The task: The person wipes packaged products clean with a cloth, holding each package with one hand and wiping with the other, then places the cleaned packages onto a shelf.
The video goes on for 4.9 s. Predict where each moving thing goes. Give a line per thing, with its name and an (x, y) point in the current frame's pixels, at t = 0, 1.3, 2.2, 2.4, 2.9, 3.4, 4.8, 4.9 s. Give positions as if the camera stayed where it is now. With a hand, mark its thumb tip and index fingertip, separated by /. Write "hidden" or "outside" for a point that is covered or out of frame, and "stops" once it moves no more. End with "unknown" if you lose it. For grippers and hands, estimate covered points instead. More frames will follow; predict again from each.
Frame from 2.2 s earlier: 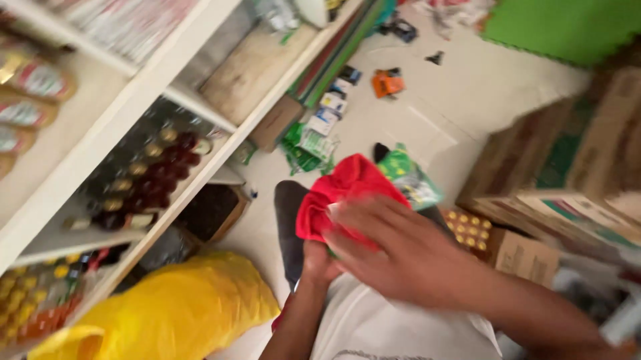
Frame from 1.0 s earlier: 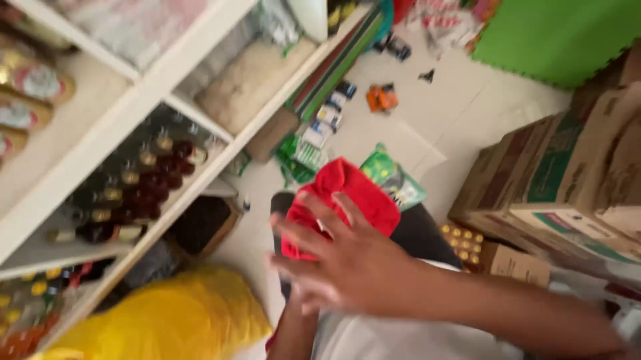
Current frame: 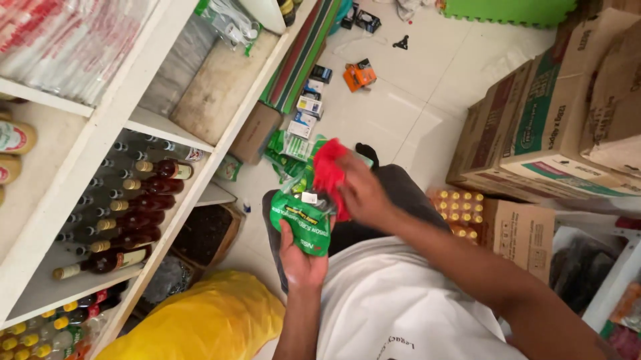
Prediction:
red cloth: (330, 174) (301, 209) (342, 161) (362, 140) (375, 162) (376, 169) (390, 141) (410, 127)
green lampholder package: (306, 205) (312, 187) (318, 210) (321, 209) (323, 208) (322, 208) (330, 206) (329, 203)
left hand: (280, 222)/(293, 200) (291, 227)/(301, 214) (300, 237)/(305, 225) (284, 236)/(300, 218) (284, 225)/(290, 215) (280, 213)/(281, 207) (308, 231)/(322, 219) (309, 232)/(323, 217)
right hand: (336, 188)/(332, 174) (309, 230)/(299, 209) (347, 162)/(341, 148) (365, 137)/(365, 123) (360, 172)/(354, 155) (362, 173)/(357, 157) (384, 142)/(386, 132) (413, 121)/(410, 113)

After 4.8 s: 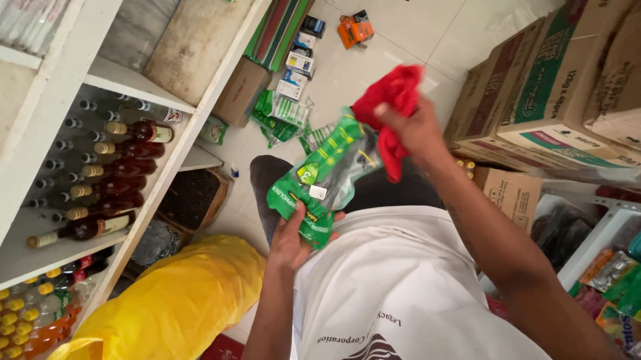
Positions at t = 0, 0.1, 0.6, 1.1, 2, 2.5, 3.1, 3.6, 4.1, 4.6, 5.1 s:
red cloth: (389, 108) (411, 93) (324, 188) (316, 196) (314, 163) (316, 139) (266, 156) (280, 148) (297, 145) (276, 181) (277, 184)
green lampholder package: (322, 178) (322, 175) (329, 158) (323, 159) (295, 200) (289, 190) (293, 178) (288, 191) (285, 190) (268, 183) (267, 175)
left hand: (300, 204)/(315, 192) (301, 205)/(315, 190) (298, 198)/(315, 198) (298, 199)/(307, 187) (279, 195)/(275, 171) (266, 194)/(272, 163) (258, 191)/(269, 169) (262, 198)/(271, 173) (257, 200)/(273, 171) (247, 202)/(260, 174) (252, 201)/(260, 171)
right hand: (383, 110)/(385, 98) (415, 85)/(412, 77) (342, 206)/(330, 193) (327, 217)/(314, 201) (323, 157)/(318, 140) (322, 148)/(314, 125) (277, 190)/(255, 163) (295, 176)/(286, 153) (305, 165)/(295, 136) (287, 195)/(285, 158) (282, 205)/(268, 174)

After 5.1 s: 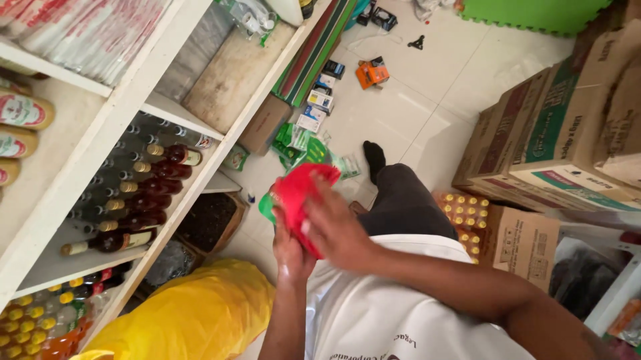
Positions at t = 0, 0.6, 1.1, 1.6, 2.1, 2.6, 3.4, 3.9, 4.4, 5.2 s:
red cloth: (301, 198) (292, 198) (296, 185) (308, 185) (323, 178) (341, 162) (347, 143) (362, 172) (373, 173) (361, 191)
green lampholder package: (290, 190) (305, 163) (307, 166) (295, 208) (301, 204) (309, 204) (321, 198) (308, 202) (304, 207) (306, 210)
left hand: (276, 213)/(284, 186) (278, 207)/(286, 182) (288, 211)/(299, 195) (285, 211)/(305, 190) (282, 207)/(292, 179) (280, 212)/(292, 185) (278, 212)/(293, 185) (280, 219)/(276, 205) (257, 227)/(286, 223) (269, 216)/(280, 203)
right hand: (304, 219)/(293, 188) (304, 224)/(289, 198) (307, 220)/(297, 186) (313, 200)/(317, 160) (332, 189)/(337, 160) (342, 177)/(351, 148) (350, 148)/(352, 127) (359, 169)/(352, 156) (365, 184)/(364, 166) (388, 204)/(362, 198)

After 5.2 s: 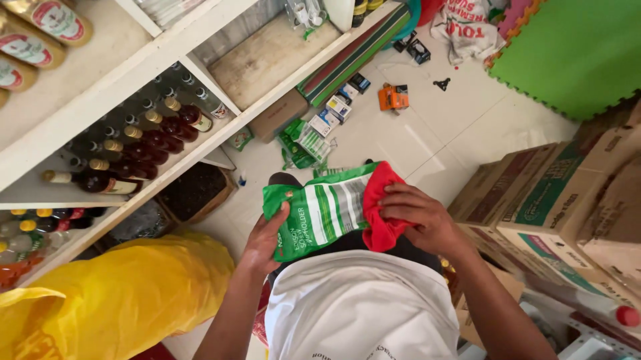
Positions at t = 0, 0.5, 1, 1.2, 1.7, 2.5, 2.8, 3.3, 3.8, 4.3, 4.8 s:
red cloth: (383, 206) (367, 179) (362, 183) (372, 181) (369, 183) (311, 210) (335, 195) (324, 210) (323, 209) (306, 221) (305, 224)
green lampholder package: (322, 210) (321, 217) (334, 225) (329, 220) (325, 217) (314, 224) (306, 230) (301, 234) (297, 234) (297, 230) (303, 221)
left hand: (283, 206)/(294, 197) (306, 225)/(304, 202) (316, 235)/(317, 208) (313, 234)/(314, 209) (288, 221)/(295, 239) (279, 231)/(286, 230) (273, 229)/(283, 227) (269, 235)/(282, 239) (268, 233)/(281, 230) stops
right hand: (404, 225)/(384, 213) (373, 200)/(377, 179) (365, 192)/(364, 174) (383, 170)/(366, 168) (373, 174)/(371, 170) (322, 227)/(313, 205) (344, 201)/(340, 185) (328, 214)/(317, 198) (324, 221)/(315, 212) (319, 233)/(307, 226) (312, 243)/(299, 231)

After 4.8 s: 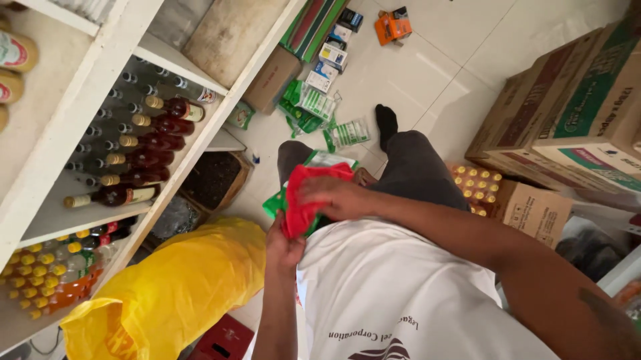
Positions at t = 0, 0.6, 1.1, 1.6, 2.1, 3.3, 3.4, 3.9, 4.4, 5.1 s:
red cloth: (307, 196) (303, 194) (320, 154) (315, 101) (316, 105) (284, 193) (276, 183) (309, 204) (343, 121) (340, 132)
green lampholder package: (311, 190) (306, 196) (296, 176) (298, 150) (298, 158) (285, 143) (299, 137) (293, 148) (311, 182) (311, 187)
left hand: (278, 210)/(293, 201) (274, 208)/(284, 202) (270, 201)/(282, 192) (265, 194)/(278, 170) (266, 190)/(273, 167) (249, 197)/(249, 156) (257, 196)/(258, 157) (240, 199)/(248, 154) (262, 206)/(280, 173) (267, 205)/(282, 163)
right hand: (319, 214)/(302, 205) (304, 216)/(292, 199) (317, 159)/(319, 142) (320, 115)/(330, 84) (321, 129)/(328, 91) (296, 224)/(283, 200) (292, 212)/(274, 181) (326, 218)/(316, 197) (350, 127)/(347, 92) (347, 125)/(349, 97)

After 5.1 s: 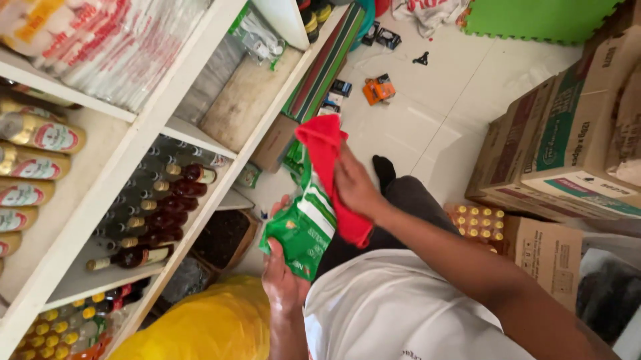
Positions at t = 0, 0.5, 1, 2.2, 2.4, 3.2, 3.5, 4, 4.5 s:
red cloth: (330, 172) (330, 179) (356, 125) (340, 183) (342, 189) (359, 144) (305, 202) (302, 202) (330, 190)
green lampholder package: (304, 220) (296, 211) (303, 212) (290, 224) (294, 227) (306, 211) (300, 235) (303, 222) (306, 222)
right hand: (335, 165)/(334, 142) (332, 165)/(330, 152) (373, 131)/(367, 115) (368, 149)/(339, 154) (366, 154)/(342, 157) (365, 159)/(365, 145) (322, 201)/(320, 178) (317, 216)/(304, 184) (331, 172)/(326, 158)

